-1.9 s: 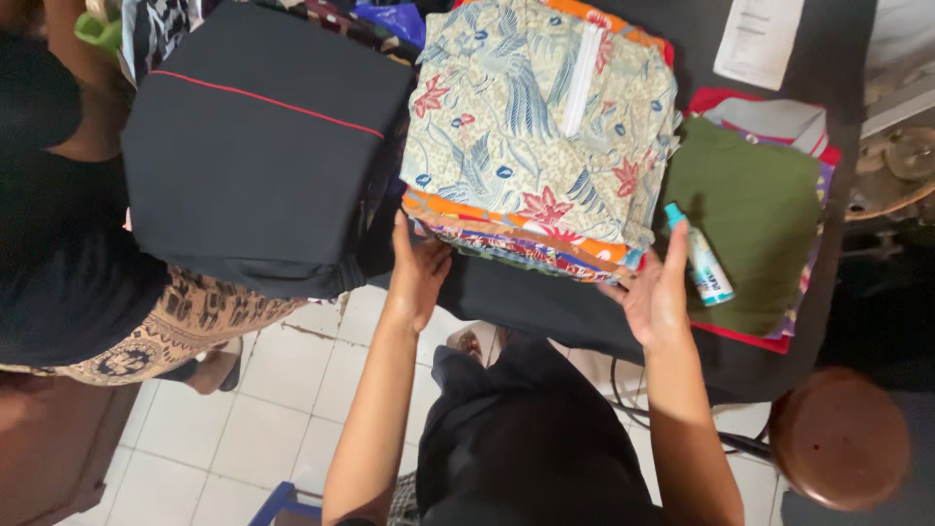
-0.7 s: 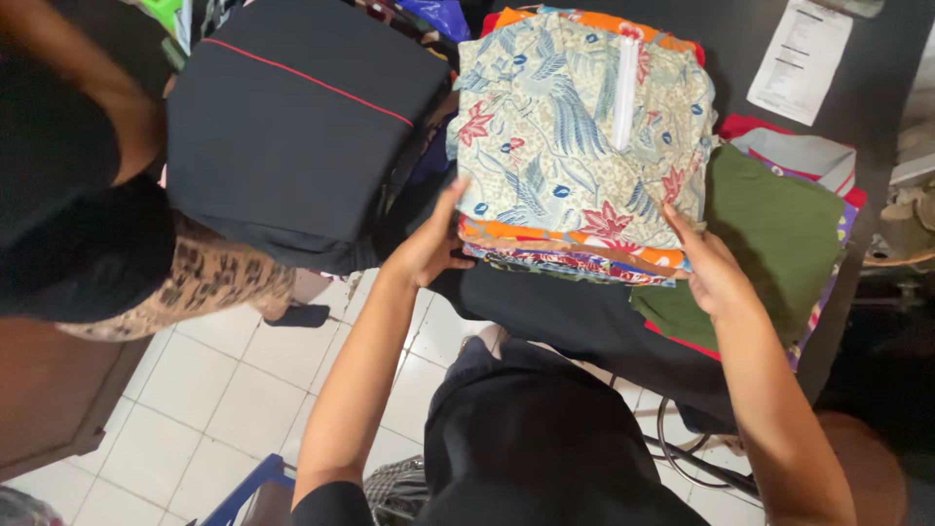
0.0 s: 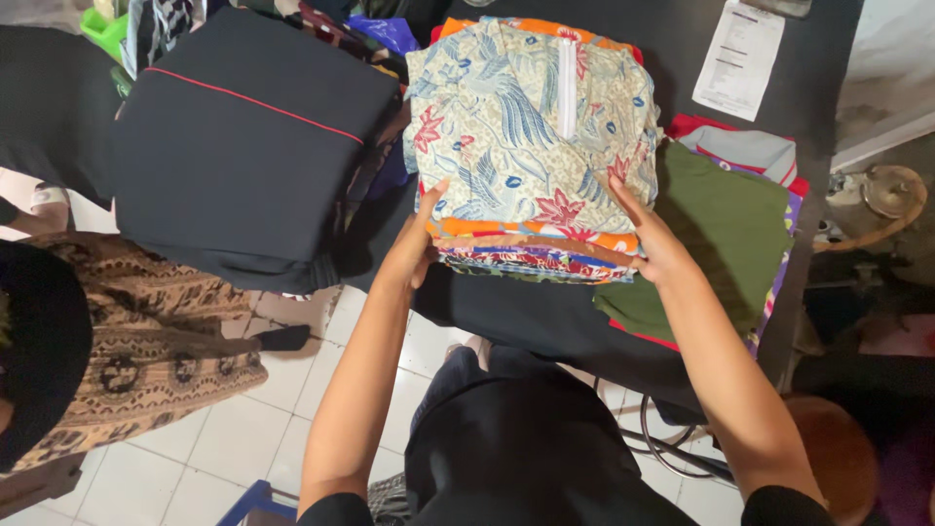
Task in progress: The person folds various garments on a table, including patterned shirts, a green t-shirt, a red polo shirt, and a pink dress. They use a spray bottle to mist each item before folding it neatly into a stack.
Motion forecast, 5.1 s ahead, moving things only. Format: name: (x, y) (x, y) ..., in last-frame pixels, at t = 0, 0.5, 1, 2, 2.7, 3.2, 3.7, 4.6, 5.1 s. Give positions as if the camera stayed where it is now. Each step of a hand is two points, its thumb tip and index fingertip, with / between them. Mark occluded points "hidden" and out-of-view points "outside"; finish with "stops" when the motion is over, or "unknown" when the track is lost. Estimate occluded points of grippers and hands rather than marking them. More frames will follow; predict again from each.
stack of folded patterned clothes: (533, 146) (534, 143) (600, 41) (630, 17) outside (638, 3) (620, 65) stops
teal spray bottle: (684, 279) (684, 279) (684, 279) (684, 279) (684, 279) (684, 279) (692, 263) (803, 348) (801, 362)
olive green folded t-shirt: (716, 241) (716, 241) (716, 241) (716, 241) (716, 241) (716, 241) (716, 241) (716, 241) (807, 269)
left hand: (439, 188)/(455, 202) (438, 181)/(446, 187) (485, 40)/(489, 52) (533, 12)/(498, 21) outside (611, 1)/outside (622, 257)/(618, 229) (652, 284)/(630, 264) (657, 279)/(631, 260)
right hand: (619, 186)/(603, 189) (624, 187)/(615, 172) (723, 76)/(716, 58) (699, 59)/(714, 57) (605, 7)/outside (635, 43)/outside (670, 256)/(692, 245) (751, 319)/(793, 311) (752, 322)/(768, 314)

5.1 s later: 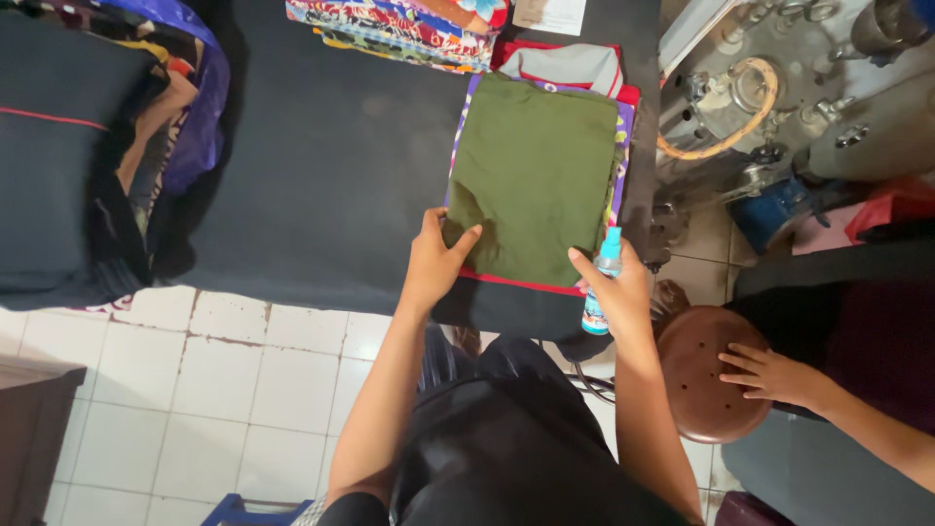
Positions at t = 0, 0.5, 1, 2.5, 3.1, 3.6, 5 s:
teal spray bottle: (602, 283) (538, 280) (559, 269) (608, 239) (767, 269) (775, 144) (422, 398)
olive green folded t-shirt: (533, 183) (539, 176) (533, 181) (564, 163) (668, 209) (658, 149) (517, 163)
purple patterned folded shirt: (622, 161) (622, 161) (622, 161) (521, 236) (538, 217) (429, 233) (357, 311)
left hand: (473, 225)/(450, 210) (440, 226)/(439, 218) (462, 232)/(458, 235) (463, 249)/(448, 244) (495, 253)/(477, 247) (363, 268)/(362, 255) (252, 314)/(270, 295)
right hand: (573, 252)/(594, 241) (523, 278)/(520, 241) (546, 275)/(551, 240) (576, 221)/(588, 214) (710, 236)/(730, 210) (720, 127)/(752, 94) (452, 335)/(459, 317)

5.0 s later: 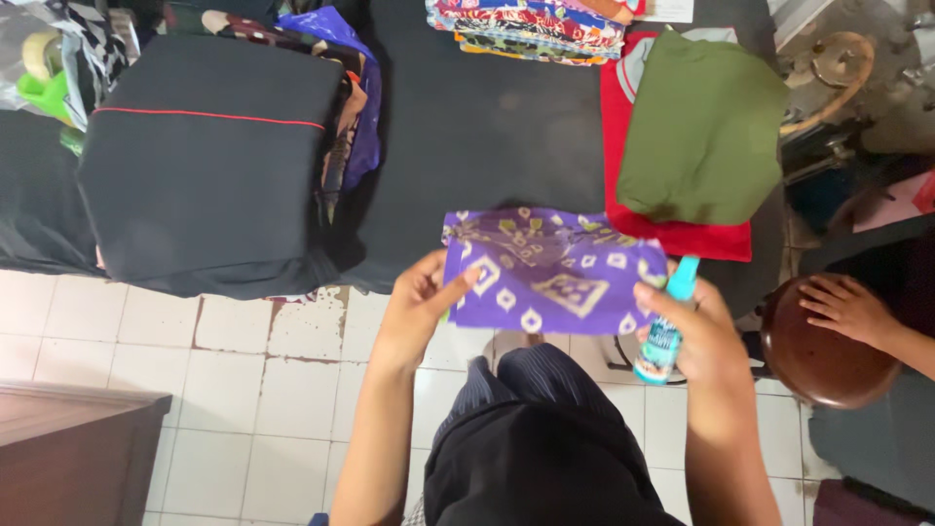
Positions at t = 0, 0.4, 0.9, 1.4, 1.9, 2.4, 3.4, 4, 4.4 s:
teal spray bottle: (665, 329) (662, 183) (591, 267) (614, 255) (567, 150) (580, 136) (583, 203) (547, 227) (566, 230)
purple patterned folded shirt: (555, 270) (539, 115) (502, 165) (500, 173) (500, 186) (504, 189) (502, 165) stops
left hand: (472, 274)/(477, 260) (428, 118)/(431, 101) (439, 231)/(419, 211) (493, 194)/(489, 175) (523, 156)/(527, 134) (530, 154)/(528, 131) (528, 163)/(532, 141) (531, 168)/(530, 159) (552, 168)/(553, 149)
right hand: (642, 289)/(639, 275) (639, 137)/(646, 123) (567, 239)/(578, 226) (580, 231)/(590, 206) (540, 145)/(549, 140) (553, 135)/(562, 127) (578, 161)/(539, 142) (529, 222)/(535, 170) (562, 198)/(538, 184)

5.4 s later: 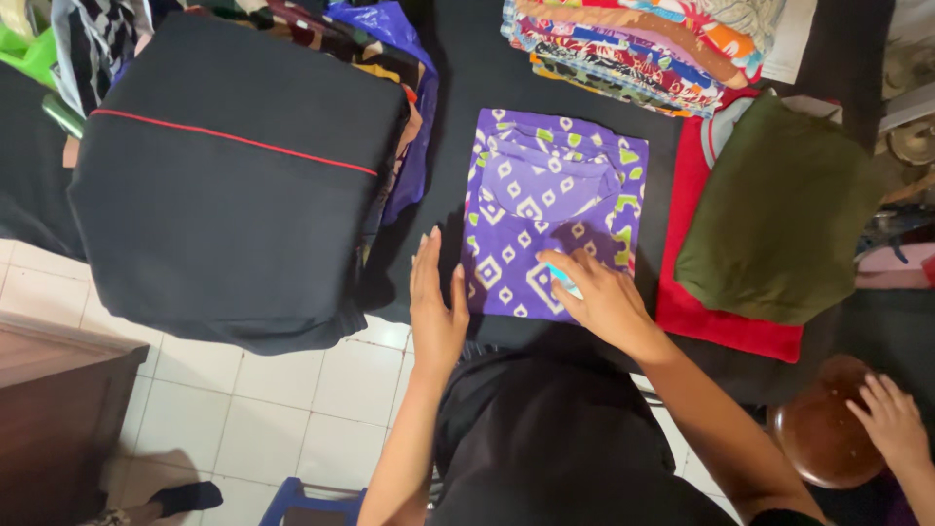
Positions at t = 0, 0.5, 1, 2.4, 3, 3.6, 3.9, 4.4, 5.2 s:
teal spray bottle: (565, 282) (534, 250) (588, 177) (641, 283) (548, 232) (858, 332) (812, 359) (848, 285) (825, 177)
olive green folded t-shirt: (777, 207) (777, 207) (777, 207) (777, 207) (777, 207) (777, 207) (804, 204) (828, 202) (703, 134)
left hand: (460, 269)/(435, 230) (445, 272)/(434, 236) (464, 283)/(454, 249) (489, 279)/(483, 242) (452, 270)/(457, 236) (695, 272)/(683, 240) (719, 240)/(696, 223) (778, 226)/(742, 202) (586, 132)/(566, 98)
right hand: (555, 285)/(541, 253) (527, 260)/(516, 229) (578, 187)/(581, 148) (627, 284)/(634, 255) (556, 245)/(546, 208) (838, 295)/(919, 279) (789, 327)/(849, 305) (787, 265)/(894, 253) (754, 171)/(842, 129)

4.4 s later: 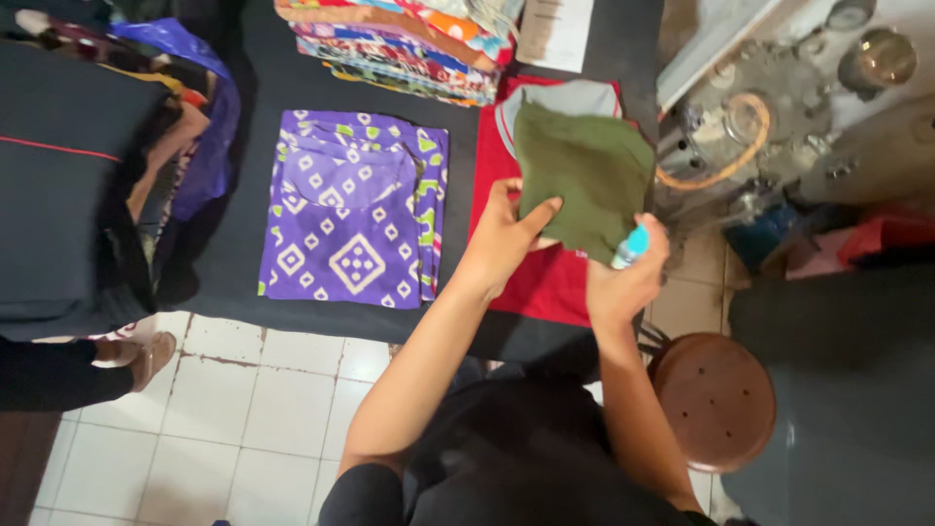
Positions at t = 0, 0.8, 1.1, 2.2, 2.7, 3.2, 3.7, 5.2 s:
teal spray bottle: (630, 251) (512, 145) (490, 185) (438, 278) (416, 198) (327, 258) (370, 250) (396, 269)
olive green folded t-shirt: (581, 175) (394, 109) (375, 190) (363, 200) stops
left hand: (553, 202)/(534, 186) (300, 123)/(286, 95) (307, 262)/(298, 243) (316, 172)/(300, 151) (337, 184)/(321, 151) (268, 253)/(249, 209) (276, 259)/(263, 219) (270, 256)/(268, 218)
right hand: (587, 240)/(652, 217) (478, 149)/(493, 100) (438, 280)/(397, 236) (418, 292)/(421, 239) (401, 196)/(405, 164) (298, 236)/(316, 181) (363, 253)/(353, 217) (384, 270)/(380, 239)

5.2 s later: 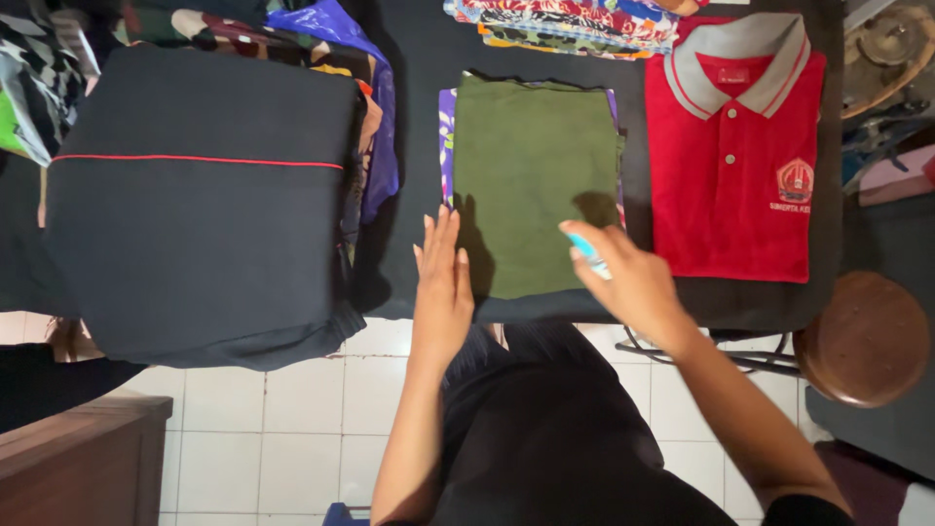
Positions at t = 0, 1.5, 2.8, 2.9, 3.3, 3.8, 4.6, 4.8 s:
teal spray bottle: (590, 256) (756, 126) (802, 248) (828, 244) (799, 244) (870, 244) (671, 182) (620, 241)
red polo shirt with grey collar: (730, 158) (730, 158) (730, 158) (730, 158) (719, 162) (758, 208) (541, 99) (517, 153)
left hand: (461, 253)/(452, 213) (676, 246)/(667, 210) (669, 254)/(662, 222) (664, 246)/(655, 217) (663, 197)/(631, 186) (722, 217)/(703, 187) (459, 157)/(453, 119) (452, 224)/(439, 208)
right hand: (574, 258)/(571, 226) (746, 135)/(753, 98) (787, 255)/(784, 223) (807, 248)/(818, 212) (770, 224)/(776, 217) (848, 230)/(859, 210) (638, 171)/(653, 140) (587, 221)/(597, 198)

